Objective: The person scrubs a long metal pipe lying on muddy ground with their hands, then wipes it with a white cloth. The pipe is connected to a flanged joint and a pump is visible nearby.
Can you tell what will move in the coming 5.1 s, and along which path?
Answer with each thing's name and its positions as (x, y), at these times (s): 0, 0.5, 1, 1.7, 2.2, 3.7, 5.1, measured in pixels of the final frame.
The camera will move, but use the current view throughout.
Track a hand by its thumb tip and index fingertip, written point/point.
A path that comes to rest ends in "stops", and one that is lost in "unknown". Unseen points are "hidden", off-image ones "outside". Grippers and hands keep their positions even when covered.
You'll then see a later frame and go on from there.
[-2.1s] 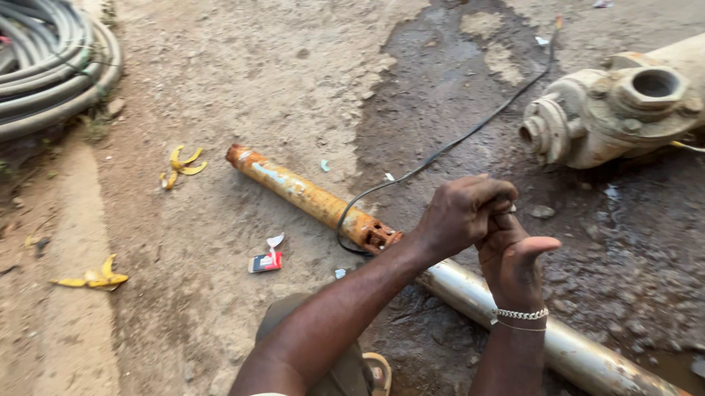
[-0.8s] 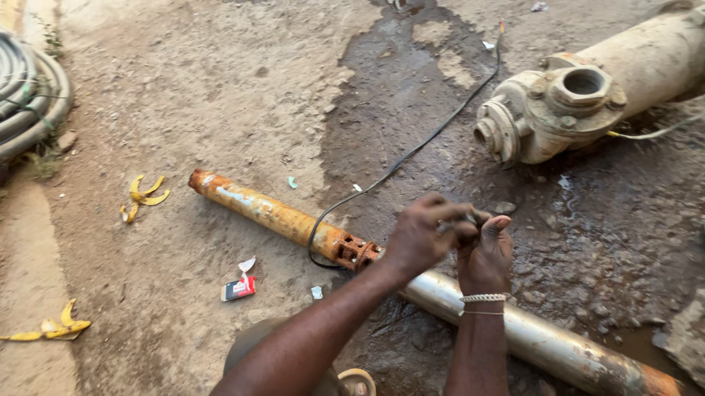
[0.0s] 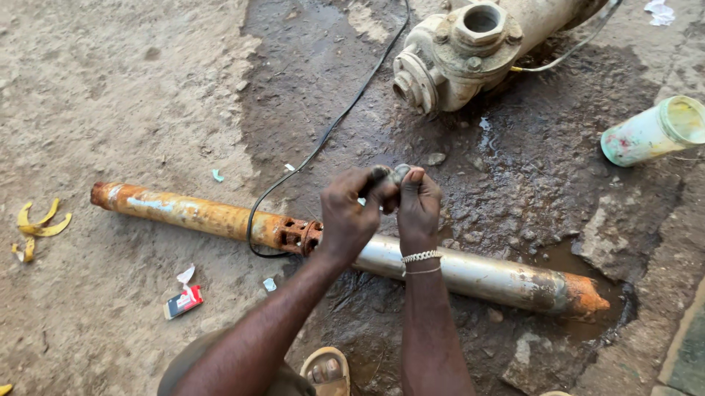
grey putty lump: (397, 175) (382, 181) (389, 176) (408, 175) (398, 178) (393, 184) (401, 168)
left hand: (389, 182)/(387, 176) (377, 165)/(380, 190) (371, 156)/(370, 178) (393, 171)/(396, 201) (375, 170)/(375, 210) (383, 171)/(388, 178) (362, 163)/(376, 166)
right hand: (419, 170)/(391, 182) (392, 175)/(389, 173) (403, 187)/(389, 176) (432, 173)/(402, 188) (398, 174)/(393, 180) (404, 174)/(399, 171) (409, 175)/(400, 154)

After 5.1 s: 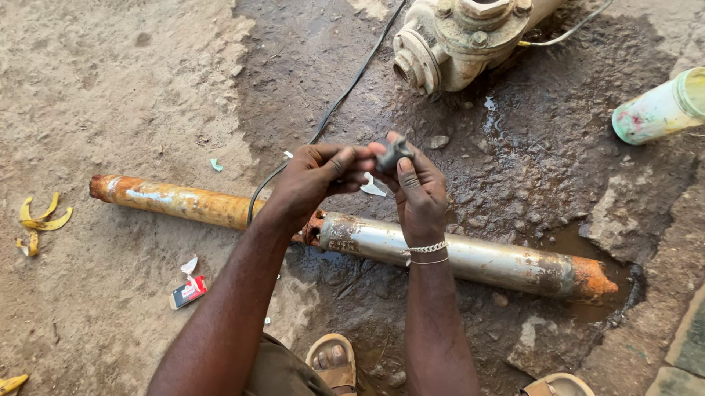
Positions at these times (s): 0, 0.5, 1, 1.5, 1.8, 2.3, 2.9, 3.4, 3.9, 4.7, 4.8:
grey putty lump: (391, 156) hidden hidden hidden (323, 164) (345, 170) (384, 176) (485, 261) (573, 292) (565, 278) (555, 279)
long rusty steel pump pipe: (350, 234) (350, 234) (350, 234) (350, 234) (350, 234) (350, 234) (350, 234) (350, 234) (405, 199) (396, 181) (394, 180)
left hand: (350, 153)/(365, 156) (320, 119)/(332, 91) (300, 119)/(322, 89) (339, 159)/(389, 130) (293, 134)/(347, 111) (308, 121)/(355, 96) (381, 147)/(400, 148) (478, 261)/(471, 264) (477, 255)/(472, 252) (474, 259)/(472, 252) (473, 260)/(471, 253)
right hand: (399, 164)/(390, 142) (344, 201)/(335, 156) (307, 201)/(312, 158) (343, 155)/(392, 110) (346, 196)/(357, 156) (359, 189)/(365, 175) (392, 173)/(395, 160) (483, 260)/(483, 256) (581, 299)/(589, 295) (572, 279)/(576, 278) (568, 281)/(572, 281)

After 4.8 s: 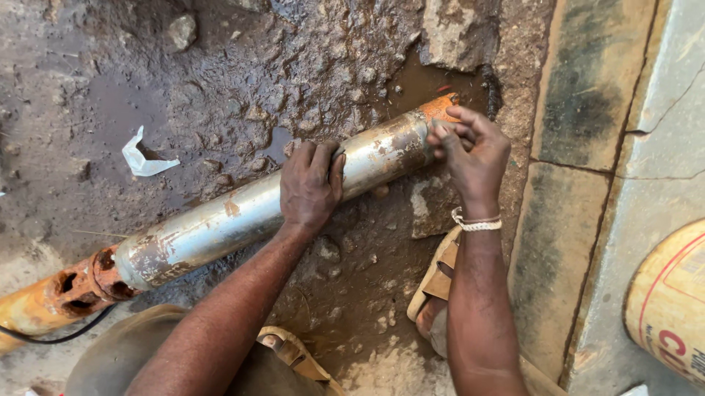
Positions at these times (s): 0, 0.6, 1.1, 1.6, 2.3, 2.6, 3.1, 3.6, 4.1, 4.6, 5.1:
long rusty steel pump pipe: (160, 252) (93, 267) (81, 313) (105, 301) (213, 192) (221, 183) (197, 168) (201, 174) (210, 181) (221, 183) (220, 182)
left hand: (343, 157)/(335, 148) (340, 158)/(332, 151) (338, 159)/(328, 152) (344, 167)/(333, 160) (362, 145)/(353, 139) stops
right hand: (446, 123)/(449, 114) (418, 164)/(429, 116) (445, 195)/(441, 137) (416, 209)/(442, 148) (473, 105)/(492, 55) unknown

